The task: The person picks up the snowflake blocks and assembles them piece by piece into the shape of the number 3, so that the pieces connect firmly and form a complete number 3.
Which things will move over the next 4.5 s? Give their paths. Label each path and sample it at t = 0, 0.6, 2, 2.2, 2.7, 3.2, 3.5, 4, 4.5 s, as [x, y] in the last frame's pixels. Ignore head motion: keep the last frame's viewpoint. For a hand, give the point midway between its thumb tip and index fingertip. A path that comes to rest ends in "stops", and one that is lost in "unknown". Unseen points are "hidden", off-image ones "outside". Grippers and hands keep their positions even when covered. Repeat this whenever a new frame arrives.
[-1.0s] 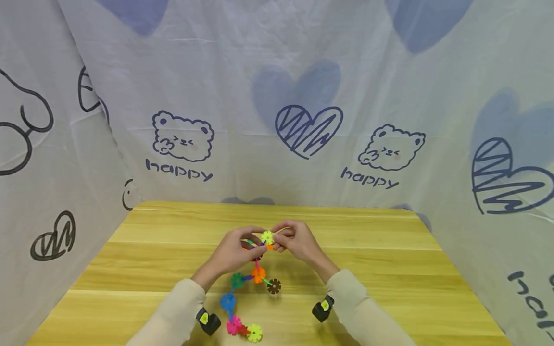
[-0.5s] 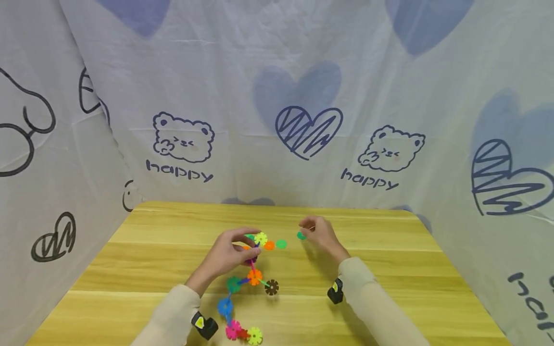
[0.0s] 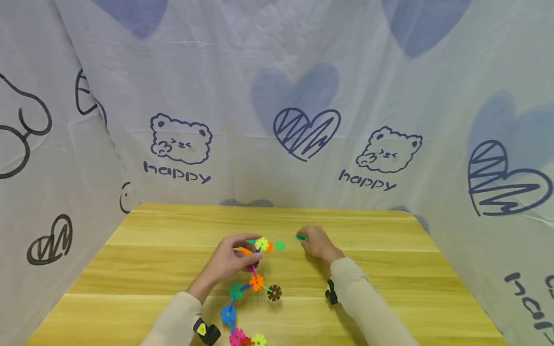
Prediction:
teal snowflake block: [300, 237] [295, 243] [282, 245] [281, 245] [278, 245] [276, 245] [276, 246] [271, 248] [267, 245]
right hand: [296, 234] [293, 237] [281, 239] [279, 239] [276, 240] [277, 243] [277, 245] [272, 245] [275, 241]

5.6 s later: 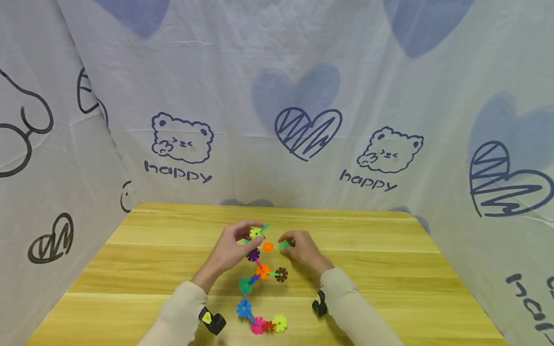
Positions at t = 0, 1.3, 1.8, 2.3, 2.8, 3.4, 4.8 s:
multicolored snowflake block assembly: [263, 271] [263, 274] [263, 275] [261, 276] [259, 277] [253, 280] [254, 281]
light green snowflake block: [284, 245] [279, 225] [280, 227] [276, 228] [273, 230] [263, 230] [260, 229]
orange snowflake block: [268, 247] [268, 247] [268, 247] [268, 247] [268, 247] [268, 247] [279, 243]
right hand: [278, 241] [276, 217] [275, 219] [273, 222] [270, 222] [273, 228] [272, 240]

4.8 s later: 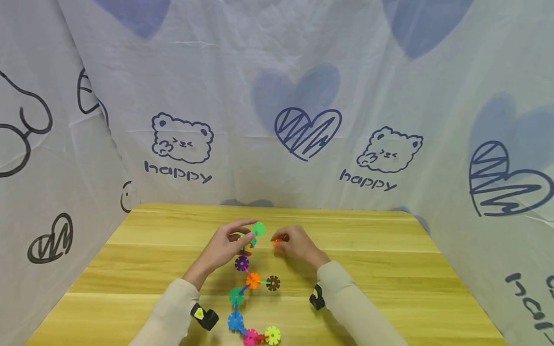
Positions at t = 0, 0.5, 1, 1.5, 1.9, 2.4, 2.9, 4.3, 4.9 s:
multicolored snowflake block assembly: [253, 281] [253, 280] [255, 280] [257, 281] [257, 280] [257, 283] [259, 284] [256, 278] [237, 266]
light green snowflake block: [259, 229] [259, 228] [261, 229] [263, 229] [262, 229] [263, 231] [263, 231] [256, 226] [231, 215]
orange snowflake block: [278, 242] [278, 231] [275, 229] [274, 227] [275, 228] [273, 230] [273, 231] [265, 226] [243, 212]
left hand: [256, 225] [256, 225] [258, 225] [260, 225] [260, 225] [260, 227] [260, 229] [255, 224] [231, 214]
right hand: [271, 239] [274, 227] [272, 224] [272, 225] [272, 227] [271, 228] [271, 228] [263, 222] [254, 236]

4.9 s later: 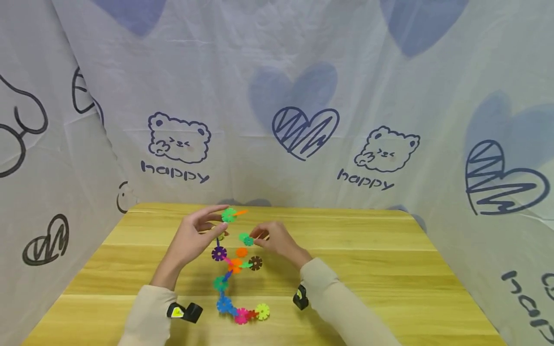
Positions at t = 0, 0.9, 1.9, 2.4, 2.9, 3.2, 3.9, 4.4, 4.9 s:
multicolored snowflake block assembly: [235, 266] [225, 268] [238, 264] [244, 258] [249, 257] [250, 259] [253, 261] [252, 261] [258, 263]
light green snowflake block: [229, 215] [219, 217] [231, 212] [236, 208] [243, 208] [245, 208] stops
orange snowflake block: [241, 212] [231, 215] [243, 210] [248, 205] [254, 205] [257, 206] stops
orange snowflake block: [241, 253] [244, 255] [263, 218] [268, 204] stops
left hand: [229, 214] [221, 215] [232, 211] [237, 209] [243, 208] [246, 208] stops
right hand: [252, 236] [243, 251] [260, 214] [264, 198] stops

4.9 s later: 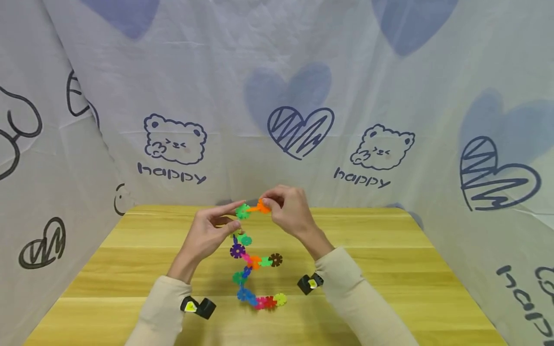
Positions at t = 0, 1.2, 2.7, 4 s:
multicolored snowflake block assembly: [255, 262] [254, 263] [209, 255] [223, 255]
light green snowflake block: [242, 211] [245, 214] [183, 209] [200, 207]
orange snowflake block: [264, 206] [266, 210] [206, 202] [224, 200]
teal snowflake block: [247, 241] [247, 241] [246, 240] [258, 208]
left hand: [243, 212] [247, 214] [206, 200] [222, 199]
right hand: [261, 200] [263, 202] [242, 238] [256, 205]

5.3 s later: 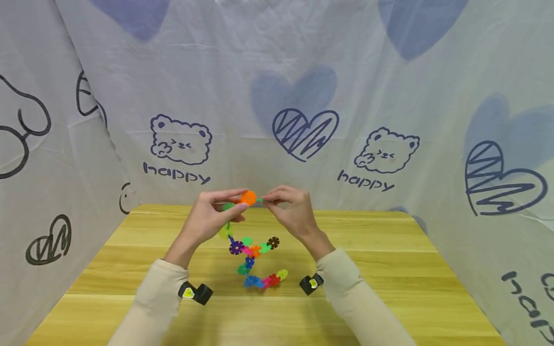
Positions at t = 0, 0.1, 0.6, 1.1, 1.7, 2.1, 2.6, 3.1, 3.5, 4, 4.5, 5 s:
multicolored snowflake block assembly: [255, 252] [254, 252] [255, 253] [261, 259] [263, 255] [251, 258] [224, 256] [212, 254] [214, 254] [218, 254] [222, 254] [227, 253]
orange snowflake block: [249, 198] [249, 198] [251, 200] [254, 201] [254, 202] [241, 206] [208, 206] [194, 205] [196, 206] [200, 205] [203, 204] [206, 203]
teal snowflake block: [261, 201] [261, 201] [262, 203] [264, 203] [262, 204] [253, 208] [221, 208] [207, 206] [209, 206] [214, 206] [216, 206] [220, 204]
light green snowflake block: [248, 241] [248, 241] [248, 241] [248, 241] [248, 241] [248, 241] [248, 241] [247, 241] [252, 243] [258, 247] [262, 246] [273, 226]
left hand: [247, 197] [248, 197] [251, 199] [254, 198] [253, 201] [242, 204] [212, 205] [198, 203] [200, 204] [203, 204] [207, 203] [211, 201]
right hand: [261, 200] [261, 201] [261, 203] [265, 203] [262, 205] [254, 208] [249, 218] [242, 240] [246, 243] [253, 244] [260, 243] [269, 219]

